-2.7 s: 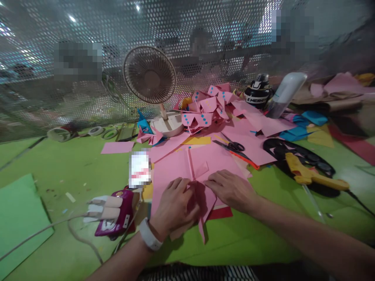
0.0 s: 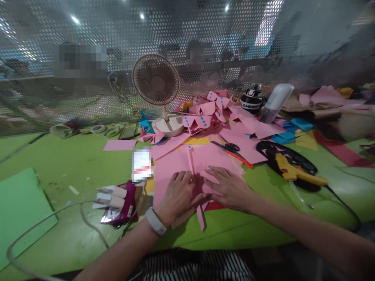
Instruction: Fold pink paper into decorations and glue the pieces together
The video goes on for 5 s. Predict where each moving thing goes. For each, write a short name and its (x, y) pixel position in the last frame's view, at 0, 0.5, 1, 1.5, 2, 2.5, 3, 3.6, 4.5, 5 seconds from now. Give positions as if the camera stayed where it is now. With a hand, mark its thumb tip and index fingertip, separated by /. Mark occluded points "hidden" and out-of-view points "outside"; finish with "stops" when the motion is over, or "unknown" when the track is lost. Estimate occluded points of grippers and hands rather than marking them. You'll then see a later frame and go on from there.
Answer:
folded pink paper decoration: (199, 186) (198, 186) (200, 188) (200, 187) (199, 187) (200, 187) (200, 185) (201, 185) (186, 168) (189, 167)
left hand: (209, 196)/(198, 184) (209, 199)/(195, 188) (203, 171)/(191, 175) (207, 179)/(194, 179) (204, 181)/(194, 180) (197, 182)/(193, 177) (196, 174)/(192, 171) (190, 165)/(188, 169) (186, 160)/(185, 165) (190, 164)/(190, 166)
right hand: (210, 196)/(203, 180) (213, 198)/(206, 181) (212, 197)/(209, 187) (212, 197)/(207, 185) (212, 197)/(207, 183) (212, 196)/(209, 186) unknown

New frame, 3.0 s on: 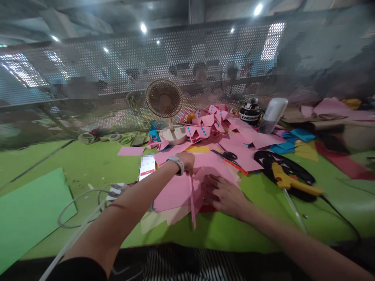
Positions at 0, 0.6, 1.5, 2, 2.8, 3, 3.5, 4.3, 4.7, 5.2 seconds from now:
folded pink paper decoration: (196, 188) (198, 188) (185, 172) (187, 171) (186, 167) (187, 164) (183, 164) (183, 161) (187, 161) (187, 160)
left hand: (194, 178)/(190, 174) (189, 169)/(187, 173) (185, 164)/(185, 169) (188, 168)/(188, 171) (187, 168)/(186, 168) (187, 167)/(188, 168) (186, 166)/(184, 166) (189, 170)/(189, 171) (188, 167)/(195, 170) (190, 169)/(195, 170)

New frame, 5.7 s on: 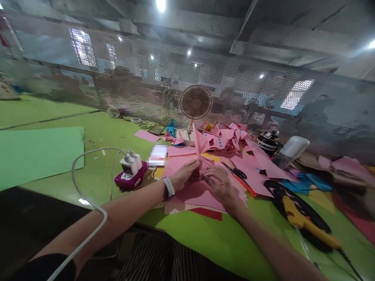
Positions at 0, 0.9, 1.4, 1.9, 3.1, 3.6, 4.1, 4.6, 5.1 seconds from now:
folded pink paper decoration: (200, 154) (203, 153) (204, 152) (205, 152) (198, 154) (203, 159) (203, 157) (203, 156) (206, 158)
left hand: (201, 161)/(201, 167) (209, 169)/(211, 169) (208, 166)/(212, 169) (209, 168)/(213, 169) (205, 162)/(205, 167) (207, 165)/(207, 170) (207, 164)/(207, 170) (206, 164)/(207, 170) (212, 170)/(208, 174)
right hand: (205, 177)/(204, 177) (209, 172)/(210, 169) (209, 171)/(211, 167) (208, 172)/(210, 168) (215, 167)/(217, 166) (209, 172)/(208, 177) stops

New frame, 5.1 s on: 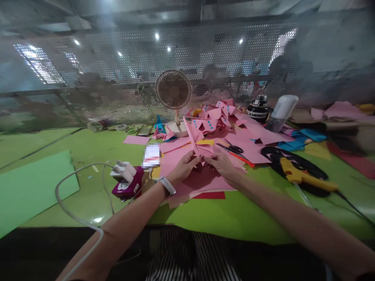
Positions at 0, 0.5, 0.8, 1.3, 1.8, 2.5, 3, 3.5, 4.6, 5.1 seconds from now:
left hand: (204, 157)/(202, 161) (203, 158)/(202, 161) (202, 158)/(202, 162) (203, 160)/(202, 161) (204, 160)/(204, 160) (196, 152)/(198, 156) (197, 153)/(198, 156) (197, 153)/(196, 156) stops
right hand: (203, 158)/(204, 163) (203, 159)/(205, 166) (203, 159)/(204, 166) (203, 159)/(204, 165) (202, 158)/(203, 164) (202, 158)/(203, 163) (200, 162)/(200, 169) (200, 163)/(199, 170) (199, 165)/(200, 170) (201, 160)/(198, 168)

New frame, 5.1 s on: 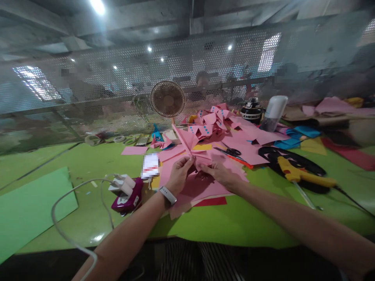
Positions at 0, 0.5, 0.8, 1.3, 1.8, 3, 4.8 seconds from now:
folded pink paper decoration: (192, 152) (191, 152) (191, 153) (192, 153) (191, 152) (197, 165) (190, 169)
left hand: (195, 159)/(194, 165) (194, 159)/(194, 164) (195, 160)/(195, 164) (195, 159)/(194, 165) (192, 157)/(191, 161) (174, 147)/(181, 146) (184, 155)/(182, 159)
right hand: (200, 167)/(197, 175) (201, 165)/(197, 176) (199, 167)/(200, 177) (198, 171)/(199, 177) (212, 155)/(203, 170) (202, 166)/(201, 167) (202, 179)/(191, 172)

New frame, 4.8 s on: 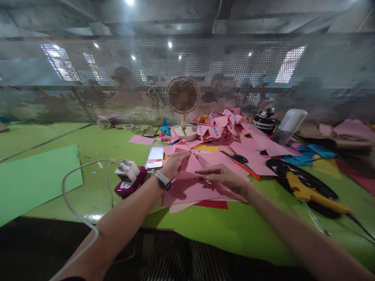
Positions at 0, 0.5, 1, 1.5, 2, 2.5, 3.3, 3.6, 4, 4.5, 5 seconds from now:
folded pink paper decoration: (195, 166) (197, 169) (196, 160) (197, 159) (196, 155) (195, 154) stops
right hand: (207, 179)/(196, 170) (205, 176)/(197, 172) (206, 166)/(204, 166) (208, 164)/(209, 160) (210, 162)/(209, 157) (209, 162)/(209, 156) (207, 165)/(206, 158) (207, 165)/(206, 158) (207, 166)/(205, 159) (207, 165)/(207, 158) (207, 163)/(203, 175)

